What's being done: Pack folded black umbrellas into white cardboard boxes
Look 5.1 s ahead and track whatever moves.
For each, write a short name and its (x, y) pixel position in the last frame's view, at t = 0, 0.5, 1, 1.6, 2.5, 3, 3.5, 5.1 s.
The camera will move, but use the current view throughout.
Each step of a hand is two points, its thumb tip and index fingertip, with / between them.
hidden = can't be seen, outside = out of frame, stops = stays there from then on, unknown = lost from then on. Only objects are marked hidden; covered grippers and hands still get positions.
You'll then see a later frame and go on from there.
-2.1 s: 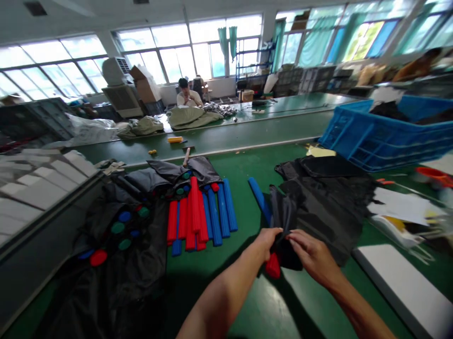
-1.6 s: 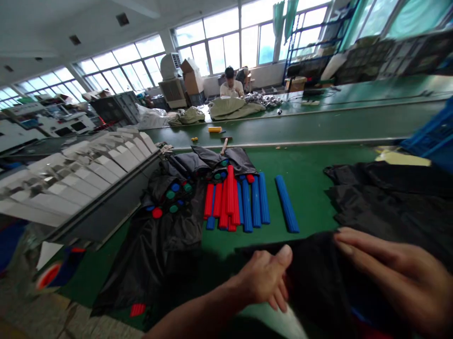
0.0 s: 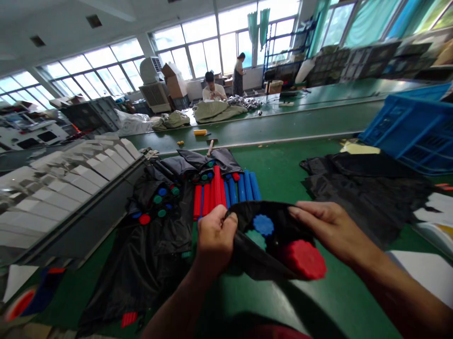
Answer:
black fabric bag with colored ribbed rods: (268, 241) (271, 262) (293, 273) (284, 287) (285, 295) (285, 295) (287, 301) (278, 300)
left hand: (238, 226)/(229, 246) (251, 247)/(247, 243) (281, 263)/(274, 248) outside/(335, 302) (240, 257)/(239, 263) (237, 260)/(233, 266) (236, 272)/(234, 264) (236, 270)/(229, 254)
right hand: (285, 218)/(303, 239) (272, 231)/(281, 250) (312, 246)/(296, 251) unknown

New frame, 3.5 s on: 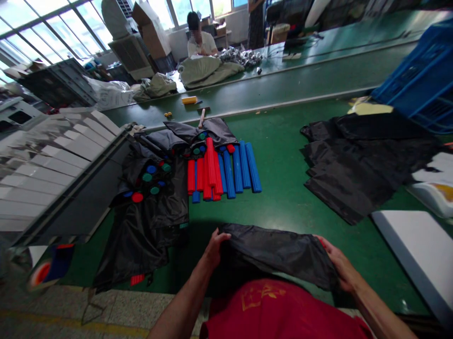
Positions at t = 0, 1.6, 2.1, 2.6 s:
black fabric bag with colored ribbed rods: (276, 255) (269, 254) (269, 251) (264, 248)
left hand: (231, 236)/(229, 228) (230, 233)/(224, 220) (251, 245)/(248, 222) (219, 226)/(213, 214)
right hand: (313, 251)/(308, 238) (302, 235)/(302, 239) (298, 242)/(307, 240) (302, 230)/(311, 242)

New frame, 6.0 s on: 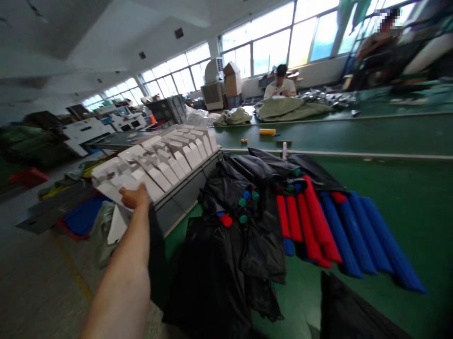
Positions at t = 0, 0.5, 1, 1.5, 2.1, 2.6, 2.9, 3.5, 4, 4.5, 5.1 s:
long white cardboard box: (119, 196) (194, 263) outside outside outside outside outside outside outside outside outside

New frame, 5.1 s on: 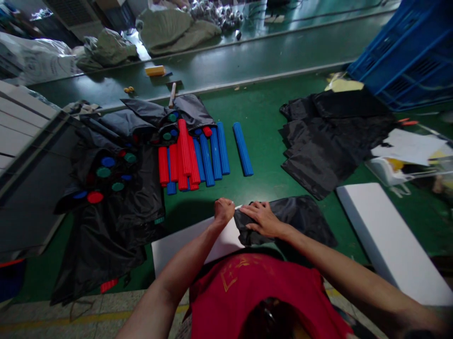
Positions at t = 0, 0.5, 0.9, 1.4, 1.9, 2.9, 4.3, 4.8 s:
black fabric bag with colored ribbed rods: (283, 222) (276, 221) (260, 218) (257, 220) (255, 217) (246, 197) (286, 223) (234, 213)
long white cardboard box: (198, 248) (198, 246) (199, 247) (203, 243) (224, 217) (249, 219) (266, 231) (231, 233)
left hand: (232, 204)/(233, 207) (225, 208)/(220, 201) (163, 242)/(145, 247) (170, 236)/(164, 243) unknown
right hand: (247, 225)/(241, 209) (263, 208)/(269, 192) (289, 206)/(302, 200) (270, 206)/(275, 203) (246, 191)/(256, 192) (236, 214)/(234, 197) (256, 223)/(290, 164) (241, 214)/(255, 195)

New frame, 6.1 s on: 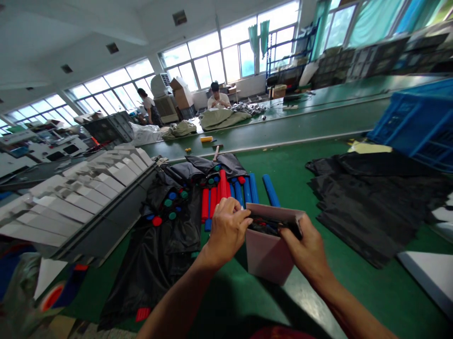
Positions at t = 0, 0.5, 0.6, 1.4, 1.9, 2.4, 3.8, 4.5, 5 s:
black fabric bag with colored ribbed rods: (270, 226) (270, 224) (269, 224) (270, 227) (269, 228) (271, 228) (286, 229) (280, 230) (271, 228)
left hand: (250, 217)/(252, 214) (245, 218)/(250, 217) (246, 218)/(249, 219) (246, 219)/(247, 221) (248, 219)/(247, 224) (257, 235)/(253, 222) (276, 233)/(283, 224) (266, 233)/(277, 225) (250, 222)/(252, 229)
right hand: (283, 225)/(283, 219) (283, 224)/(283, 219) (283, 224)/(283, 220) (284, 227)/(284, 223) (287, 226)/(286, 224) (288, 225)/(288, 225) (290, 229)/(290, 232) (289, 228)/(286, 228) (287, 228)/(285, 228)

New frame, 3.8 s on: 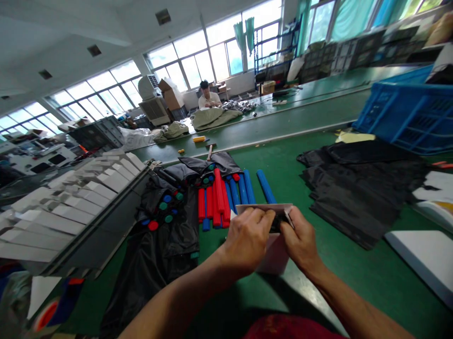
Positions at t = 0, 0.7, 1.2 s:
black fabric bag with colored ribbed rods: (277, 221) (272, 223) (263, 222)
left hand: (268, 226)/(275, 216) (258, 227)/(268, 217) (243, 217)/(245, 224)

